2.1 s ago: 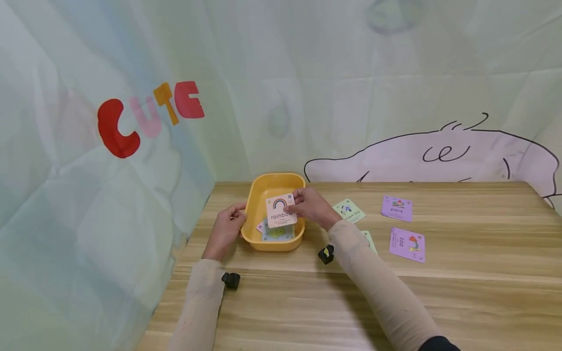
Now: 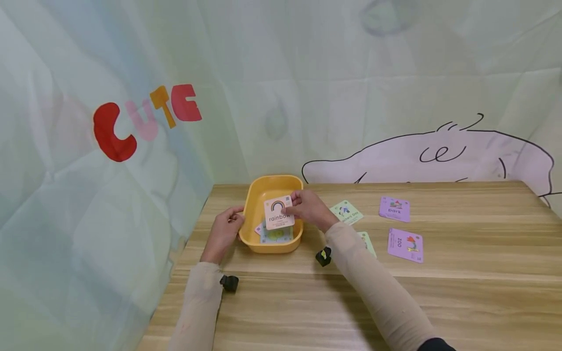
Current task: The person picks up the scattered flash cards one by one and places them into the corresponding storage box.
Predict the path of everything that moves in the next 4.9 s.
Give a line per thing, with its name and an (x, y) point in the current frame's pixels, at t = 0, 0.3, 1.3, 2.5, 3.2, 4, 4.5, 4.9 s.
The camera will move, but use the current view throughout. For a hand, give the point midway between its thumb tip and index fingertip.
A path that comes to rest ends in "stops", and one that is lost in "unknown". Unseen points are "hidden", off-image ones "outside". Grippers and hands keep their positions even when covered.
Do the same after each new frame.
peach rainbow flash card: (279, 212) (279, 212) (277, 212) (272, 230) stops
right hand: (274, 208) (274, 208) (274, 208) (273, 208) (273, 208) (274, 208) (299, 207) (325, 209)

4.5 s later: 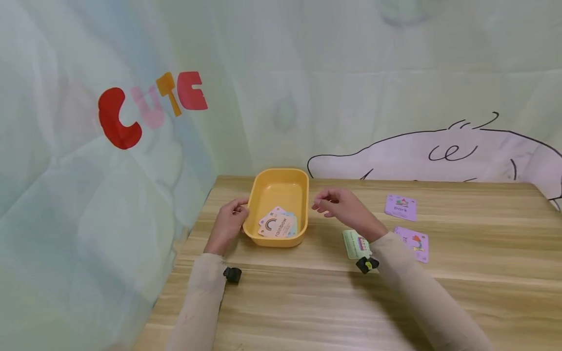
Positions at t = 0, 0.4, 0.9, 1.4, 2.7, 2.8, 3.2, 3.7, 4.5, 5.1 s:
right hand: (304, 202) (331, 204) (357, 210) (391, 216) (400, 240) (400, 240) (401, 239) (400, 238) (400, 235) (398, 232)

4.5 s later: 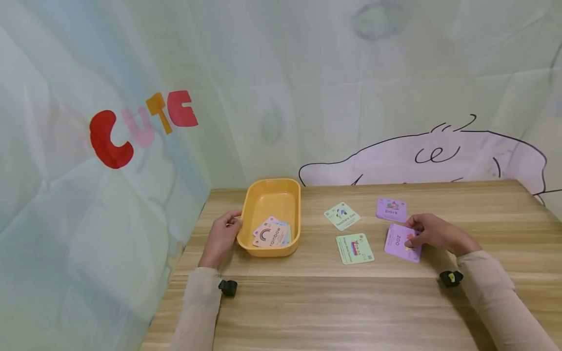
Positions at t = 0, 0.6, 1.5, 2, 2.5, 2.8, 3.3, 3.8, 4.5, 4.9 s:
purple zoo flash card: (403, 243) (404, 241) (404, 240) (405, 238) (405, 236) (407, 235) (406, 228) (406, 224) (404, 219) (399, 217)
right hand: (393, 238) (390, 235) (392, 232) (392, 229) (393, 227) (394, 226) (394, 219) (393, 214) (391, 210) (388, 208)

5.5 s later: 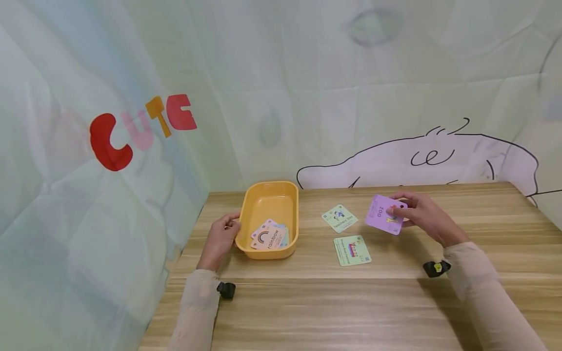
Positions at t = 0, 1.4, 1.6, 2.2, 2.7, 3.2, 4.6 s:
purple zoo flash card: (386, 214) (361, 211) (357, 211) (346, 209) (344, 210) (344, 211) (325, 210)
right hand: (375, 206) (350, 204) (345, 203) (335, 202) (333, 202) (334, 202) (315, 202)

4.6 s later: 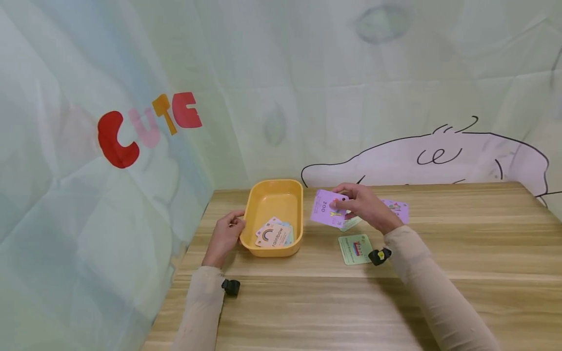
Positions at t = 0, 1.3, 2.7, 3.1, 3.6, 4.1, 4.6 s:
purple zoo flash card: (329, 209) (307, 210) (290, 213) (286, 216) (281, 217) stops
right hand: (320, 201) (297, 202) (281, 207) (277, 209) (272, 210) stops

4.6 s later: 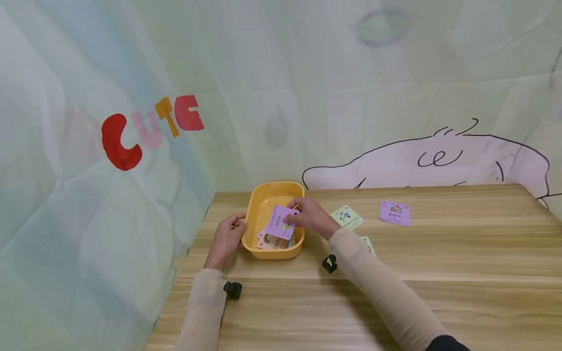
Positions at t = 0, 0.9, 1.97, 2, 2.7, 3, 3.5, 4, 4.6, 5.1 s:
purple zoo flash card: (282, 222) (281, 223) (272, 236) stops
right hand: (275, 216) (275, 216) (274, 213) (274, 212) (290, 210) (301, 211) (330, 212) (366, 202) (382, 201) (385, 209)

